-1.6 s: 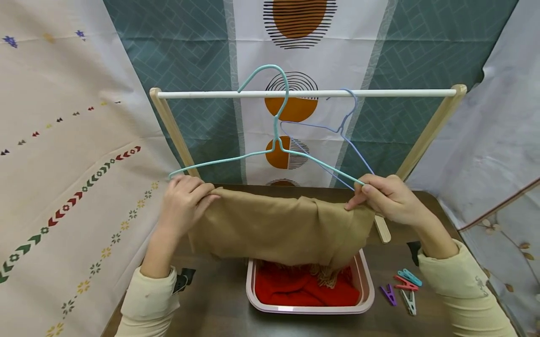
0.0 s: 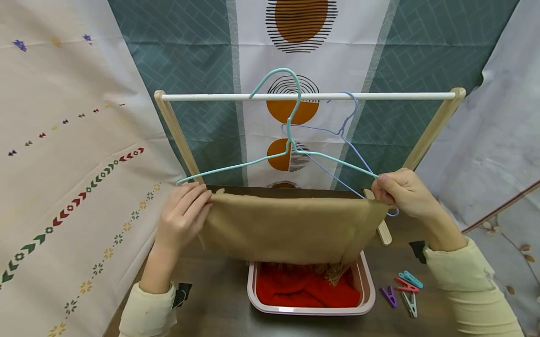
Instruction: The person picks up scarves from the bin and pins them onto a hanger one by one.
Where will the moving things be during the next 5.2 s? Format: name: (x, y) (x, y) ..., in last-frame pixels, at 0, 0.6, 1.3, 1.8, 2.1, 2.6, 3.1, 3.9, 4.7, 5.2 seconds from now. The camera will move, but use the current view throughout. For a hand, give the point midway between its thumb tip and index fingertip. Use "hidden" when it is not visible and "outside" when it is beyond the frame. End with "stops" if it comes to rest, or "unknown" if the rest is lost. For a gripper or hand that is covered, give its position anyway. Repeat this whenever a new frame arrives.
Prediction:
teal clothes hanger: (292, 151) (296, 152) (295, 157) (296, 148) (301, 151) (306, 148) (307, 142) (307, 158) (303, 152) (297, 145)
left hand: (208, 196) (192, 203) (205, 202) (208, 195) (205, 196) (206, 197) (203, 179) (219, 184) (210, 176) (206, 173)
right hand: (379, 190) (384, 190) (379, 192) (361, 212) (375, 208) (390, 184) (392, 179) (382, 191) (388, 201) (408, 202)

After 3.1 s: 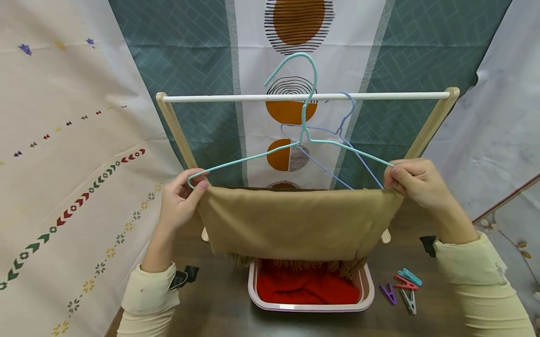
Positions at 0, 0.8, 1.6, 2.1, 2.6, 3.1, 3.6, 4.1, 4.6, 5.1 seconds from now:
teal clothes hanger: (305, 141) (305, 157) (302, 152) (296, 144) (291, 141) (289, 136) (295, 141) (299, 143) (304, 143) (307, 144)
tan fringed scarf: (295, 226) (293, 231) (290, 229) (290, 225) (289, 220) (287, 217) (293, 220) (295, 224) (300, 222) (303, 222)
purple clothespin: (389, 294) (389, 294) (389, 294) (389, 294) (389, 294) (389, 294) (389, 294) (389, 294) (384, 290) (380, 278)
left hand: (204, 179) (219, 183) (211, 175) (207, 172) (206, 172) (202, 167) (206, 168) (210, 170) (218, 169) (222, 170)
right hand: (387, 177) (378, 189) (384, 199) (404, 200) (411, 225) (401, 256) (392, 286) (389, 291) (382, 286) (374, 280)

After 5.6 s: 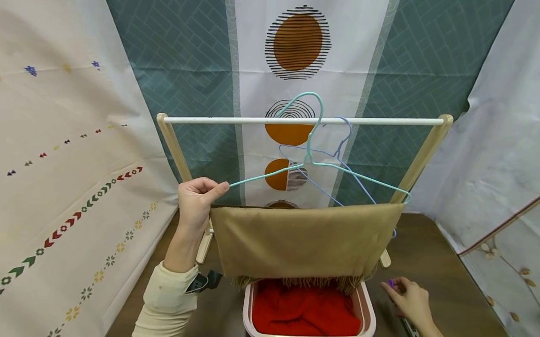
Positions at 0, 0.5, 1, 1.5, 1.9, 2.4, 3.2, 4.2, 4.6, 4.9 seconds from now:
teal clothes hanger: (308, 163) (310, 164) (312, 167) (310, 165) (314, 164) (316, 164) (320, 166) (312, 164) stops
purple clothespin: (391, 284) (378, 270) (345, 248) (303, 226) (285, 213) (265, 206) (241, 213) (239, 212) stops
right hand: (383, 286) (375, 266) (343, 245) (301, 225) (283, 213) (264, 205) (236, 208) (283, 217) (304, 226) (319, 233)

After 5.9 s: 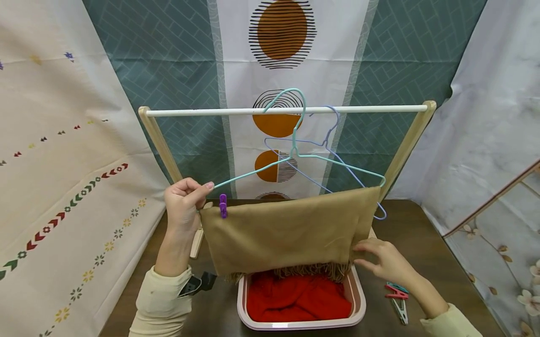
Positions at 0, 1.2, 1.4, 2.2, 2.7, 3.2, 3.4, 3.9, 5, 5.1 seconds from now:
teal clothes hanger: (294, 155) (295, 157) (296, 157) (296, 158) (295, 159) (296, 159) (296, 160) (297, 161) (298, 168) (298, 167)
red clothespin: (397, 293) (391, 288) (390, 287) (385, 264) (379, 238) (377, 220) (378, 211) (372, 196) (358, 195) (358, 194)
right hand: (352, 257) (385, 291) (384, 291) (379, 267) (376, 242) (377, 223) (379, 214) (377, 197) (360, 192) (360, 193)

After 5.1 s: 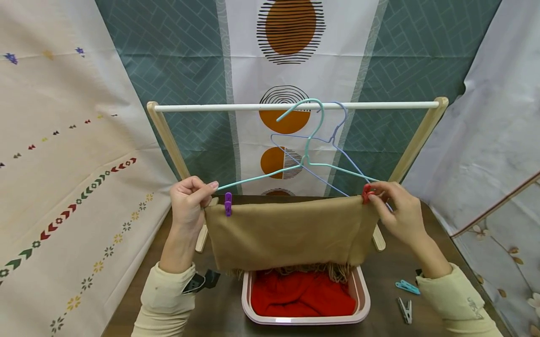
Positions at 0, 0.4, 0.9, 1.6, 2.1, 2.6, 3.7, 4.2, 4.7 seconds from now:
teal clothes hanger: (305, 165) (306, 168) (306, 170) (303, 168) (303, 158) (302, 157) (257, 105) (238, 88) (239, 120)
tan fringed scarf: (291, 235) (291, 237) (291, 242) (291, 243) (292, 239) (290, 238) (274, 191) (259, 178) (253, 195)
purple clothespin: (228, 203) (228, 205) (227, 207) (223, 207) (223, 197) (223, 196) (209, 144) (194, 133) (202, 153)
red clothespin: (366, 193) (372, 197) (374, 206) (376, 211) (377, 205) (377, 206) (335, 163) (316, 147) hidden
left hand: (208, 191) (207, 193) (207, 193) (202, 189) (178, 173) (167, 161) (173, 157) stops
right hand: (367, 192) (377, 189) (373, 187) (371, 190) (373, 182) (372, 182) (322, 130) (302, 113) (292, 141)

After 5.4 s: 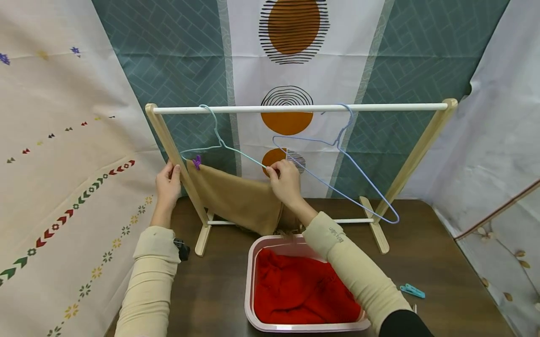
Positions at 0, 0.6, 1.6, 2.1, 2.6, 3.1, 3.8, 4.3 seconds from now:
left hand: (173, 160) (173, 160) (174, 160) (173, 159) (174, 160) (173, 169) (221, 206) (263, 238)
right hand: (266, 170) (265, 185) (300, 215) (329, 231) (353, 253) (353, 258) stops

